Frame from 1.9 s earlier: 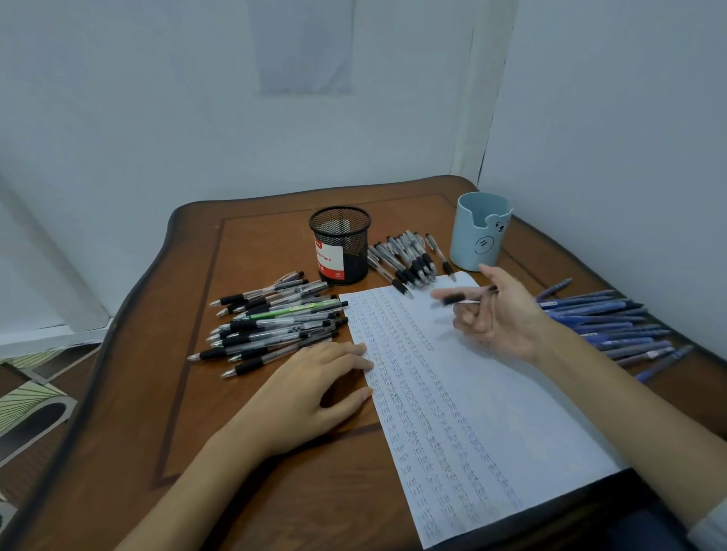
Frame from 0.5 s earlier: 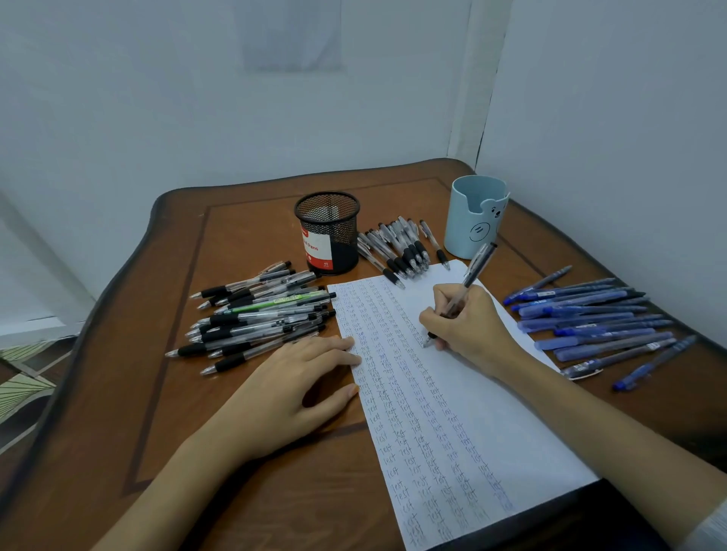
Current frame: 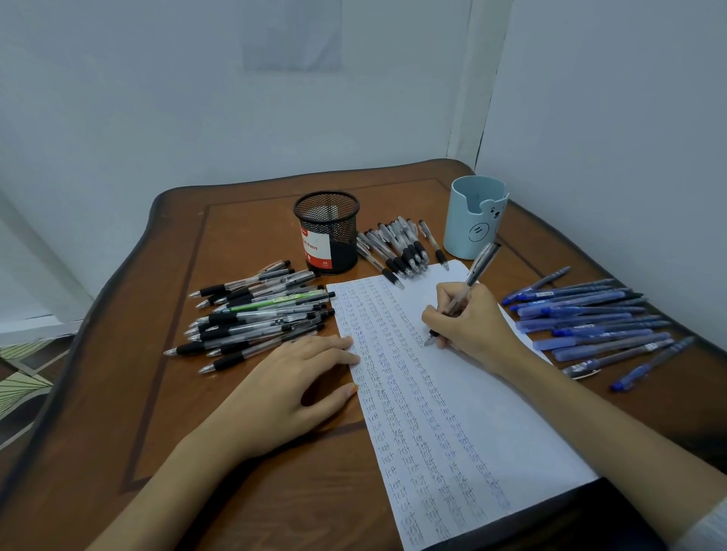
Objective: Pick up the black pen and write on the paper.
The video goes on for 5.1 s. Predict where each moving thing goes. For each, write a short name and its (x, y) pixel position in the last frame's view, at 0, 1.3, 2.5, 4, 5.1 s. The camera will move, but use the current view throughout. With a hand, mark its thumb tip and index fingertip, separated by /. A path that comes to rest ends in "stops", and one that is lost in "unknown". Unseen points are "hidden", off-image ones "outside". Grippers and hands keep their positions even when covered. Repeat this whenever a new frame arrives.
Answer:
clear pen with black grip: (462, 294) (459, 302) (406, 238) hidden hidden
right hand: (424, 309)/(448, 316) (440, 268)/(424, 277) (394, 226)/(398, 228) (454, 223)/(441, 219) (409, 306)/(436, 322)

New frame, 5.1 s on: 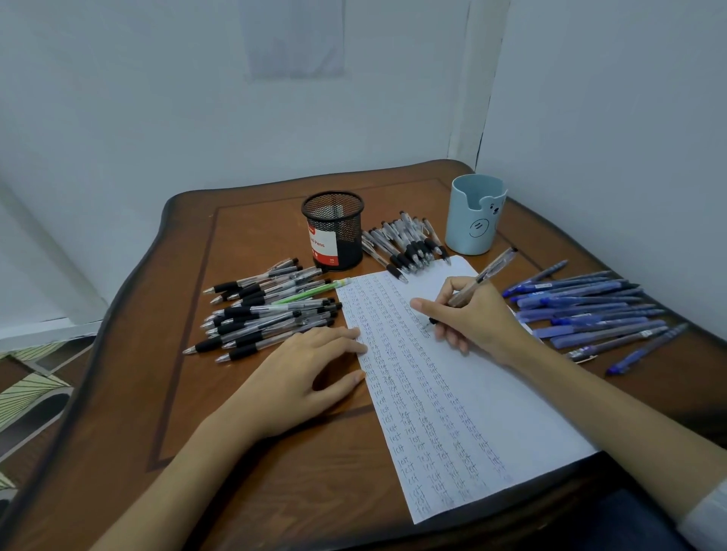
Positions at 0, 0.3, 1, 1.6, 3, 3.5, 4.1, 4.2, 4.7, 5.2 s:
clear pen with black grip: (474, 285) (471, 291) (473, 290) (473, 291) (457, 297) (456, 304) (424, 229) (421, 224) hidden hidden
right hand: (413, 298)/(439, 312) (431, 302)/(452, 314) (433, 303)/(456, 314) (435, 306)/(455, 313) (437, 270)/(424, 274) (438, 278)/(428, 282) (412, 222)/(416, 221) (408, 212)/(415, 211) (358, 251)/(354, 251) (321, 302)/(315, 293)

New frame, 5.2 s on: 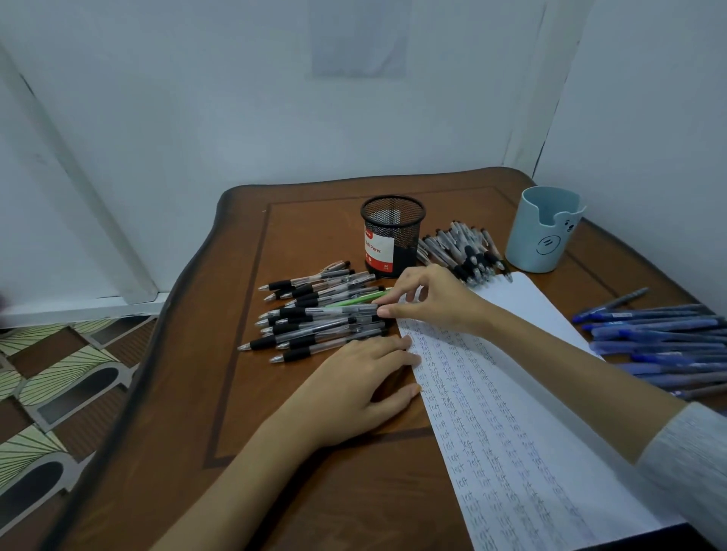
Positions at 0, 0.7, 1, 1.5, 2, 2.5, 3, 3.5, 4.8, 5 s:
clear pen with black grip: (338, 310) (514, 230) (565, 295) (549, 305) (559, 306) (545, 317) (545, 316) (545, 316) (546, 317) (540, 320)
right hand: (377, 311)/(371, 301) (549, 213)/(534, 221) (561, 231)/(548, 235) (540, 276)/(494, 282) (501, 298)/(520, 322) (499, 329)/(529, 342) (496, 328)/(525, 342) (498, 329)/(528, 340) (536, 283)/(505, 290) (530, 283)/(495, 290)

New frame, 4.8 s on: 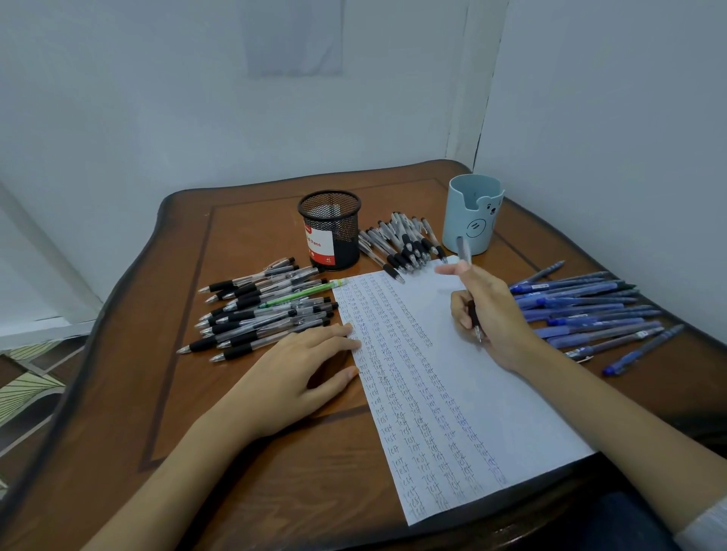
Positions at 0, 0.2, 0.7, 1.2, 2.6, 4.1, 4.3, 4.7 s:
clear pen with black grip: (470, 293) (464, 296) (462, 295) (425, 226) (447, 250) stops
clear pen with black grip: hidden hidden hidden hidden (287, 293) (472, 283) (470, 290) (468, 296)
right hand: (459, 263)/(435, 271) (454, 263)/(426, 272) (450, 265)/(424, 280) (410, 218)/(413, 224) (337, 272)/(334, 272) (428, 282)/(437, 299) (419, 296)/(449, 317) (431, 309)/(455, 319)

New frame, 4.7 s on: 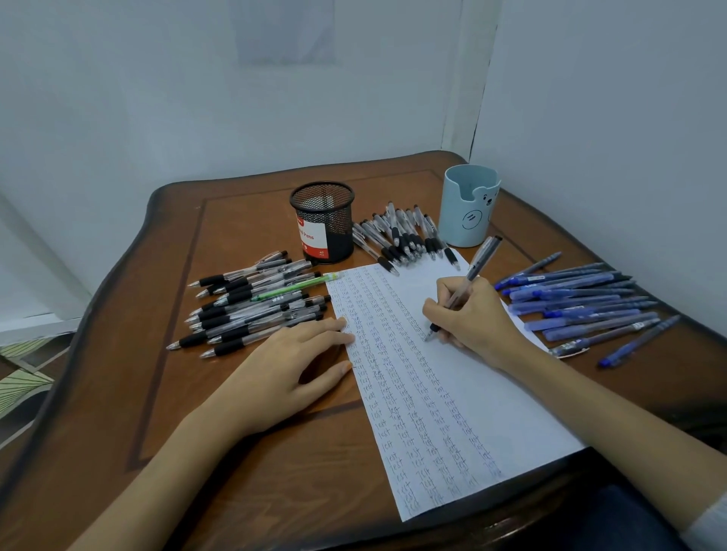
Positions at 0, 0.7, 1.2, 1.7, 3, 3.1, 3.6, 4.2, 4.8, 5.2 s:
clear pen with black grip: (463, 289) (469, 287) (466, 289) (467, 287) (452, 283) (442, 271) (417, 224) hidden hidden hidden
clear pen with black grip: hidden hidden hidden hidden hidden hidden hidden hidden (296, 291) (430, 258)
right hand: (426, 302)/(450, 312) (432, 304)/(455, 312) (427, 306)/(450, 314) (431, 305)/(455, 311) (442, 277)/(436, 252) (430, 271)/(434, 234) (400, 216)/(407, 198) (338, 272)/(331, 267) (338, 267)/(334, 267) (437, 191)/(425, 202)

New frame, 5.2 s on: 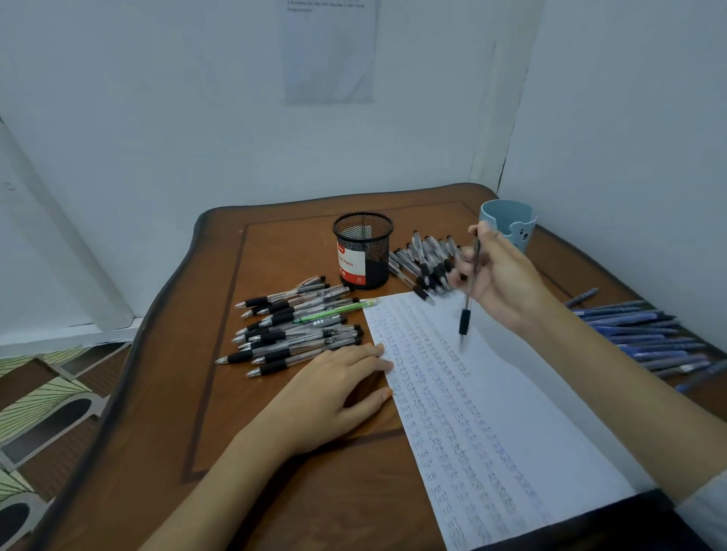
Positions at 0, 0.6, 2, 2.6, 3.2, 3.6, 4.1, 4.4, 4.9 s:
clear pen with black grip: (469, 290) (522, 313) (510, 330) (513, 328) (513, 328) (529, 315) (500, 333) (486, 332) (457, 252)
right hand: (478, 226)/(466, 236) (513, 277)/(473, 279) (468, 341)/(492, 353) (472, 341)/(498, 352) (473, 342)/(498, 351) (489, 301)/(494, 327) (477, 306)/(479, 303) (469, 313)/(466, 320) (445, 261)/(454, 269)

